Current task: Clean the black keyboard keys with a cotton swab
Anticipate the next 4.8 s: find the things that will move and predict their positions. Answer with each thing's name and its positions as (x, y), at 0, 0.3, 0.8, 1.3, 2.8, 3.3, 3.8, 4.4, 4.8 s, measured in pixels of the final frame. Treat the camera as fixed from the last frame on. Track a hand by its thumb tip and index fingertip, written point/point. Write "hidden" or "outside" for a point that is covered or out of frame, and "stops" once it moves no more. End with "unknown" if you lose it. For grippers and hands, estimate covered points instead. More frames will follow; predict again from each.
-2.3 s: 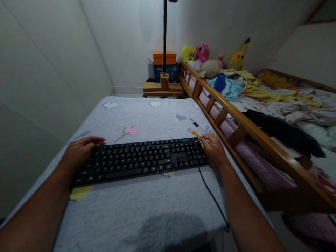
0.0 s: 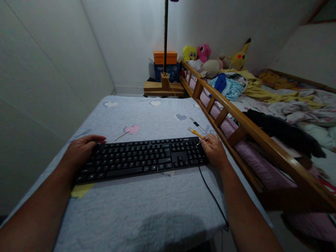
cotton swab with a wooden stick: (202, 141) (201, 140) (197, 142) (195, 142) (195, 143) (194, 142) (196, 144) (196, 149) (198, 154)
right hand: (201, 140)/(201, 145) (199, 140)/(198, 145) (196, 141)/(194, 145) (193, 142)/(192, 146) (194, 141)/(193, 145) (193, 141)/(190, 144) (194, 143)/(192, 148) (195, 148)/(195, 154) (196, 151)/(197, 157)

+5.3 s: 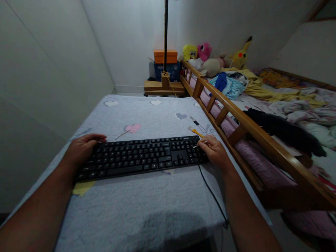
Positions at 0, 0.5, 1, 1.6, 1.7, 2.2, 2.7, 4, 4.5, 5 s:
cotton swab with a wooden stick: (200, 143) (199, 140) (200, 143) (201, 149) (202, 149) (203, 153) (204, 156) (203, 141) (205, 143) (206, 150)
right hand: (200, 143)/(198, 148) (197, 139)/(194, 141) (199, 142)/(197, 147) (200, 147)/(200, 152) (200, 147)/(200, 153) (201, 151)/(202, 157) (202, 153)/(203, 160) (203, 141)/(199, 144) (204, 144)/(202, 149) (206, 149)/(203, 153)

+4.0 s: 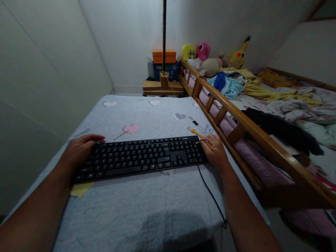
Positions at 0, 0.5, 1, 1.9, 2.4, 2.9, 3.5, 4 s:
cotton swab with a wooden stick: (202, 141) (204, 143) (205, 150) (208, 157) (208, 142) (206, 140) (208, 143) (209, 145)
right hand: (202, 141)/(198, 144) (203, 144)/(201, 149) (205, 149)/(202, 153) (207, 154)/(209, 161) (208, 141)/(204, 144) (205, 140)/(201, 141) (207, 143)/(204, 146) (209, 145)/(206, 149)

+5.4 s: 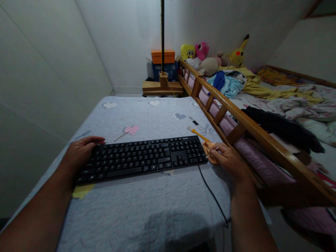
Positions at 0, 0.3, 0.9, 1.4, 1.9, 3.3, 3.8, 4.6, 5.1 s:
cotton swab with a wooden stick: (212, 153) (212, 154) (212, 155) (209, 156) (209, 156) (199, 158) (201, 158) (190, 157) (191, 154)
right hand: (211, 151)/(210, 156) (211, 152)/(213, 159) (210, 153)/(213, 161) (207, 154)/(210, 161) (207, 154)/(210, 162) (197, 156)/(198, 163) (199, 155)/(201, 162) (189, 156)/(191, 162) (190, 153)/(191, 158)

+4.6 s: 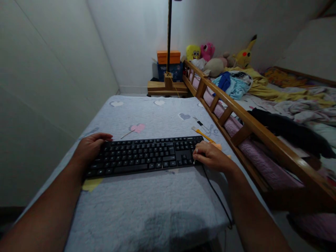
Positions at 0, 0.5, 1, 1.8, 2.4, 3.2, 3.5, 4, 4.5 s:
cotton swab with a wooden stick: (195, 157) (196, 154) (196, 149) (195, 144) (194, 142) (193, 141) (194, 141) (197, 139) (195, 137)
right hand: (194, 155)/(195, 161) (195, 153)/(196, 158) (195, 149)/(194, 153) (194, 144)/(191, 147) (192, 142)/(189, 142) (192, 141)/(188, 142) (192, 140)/(189, 142) (195, 139)/(192, 141) (193, 137)/(191, 140)

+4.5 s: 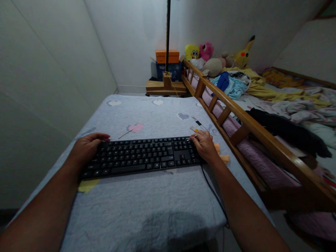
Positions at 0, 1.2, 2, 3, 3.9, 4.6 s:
right hand: (192, 137)/(189, 139) (191, 135)/(191, 140) (197, 134)/(198, 139) (198, 136)/(197, 139) (191, 136)/(190, 141) (198, 135)/(198, 139)

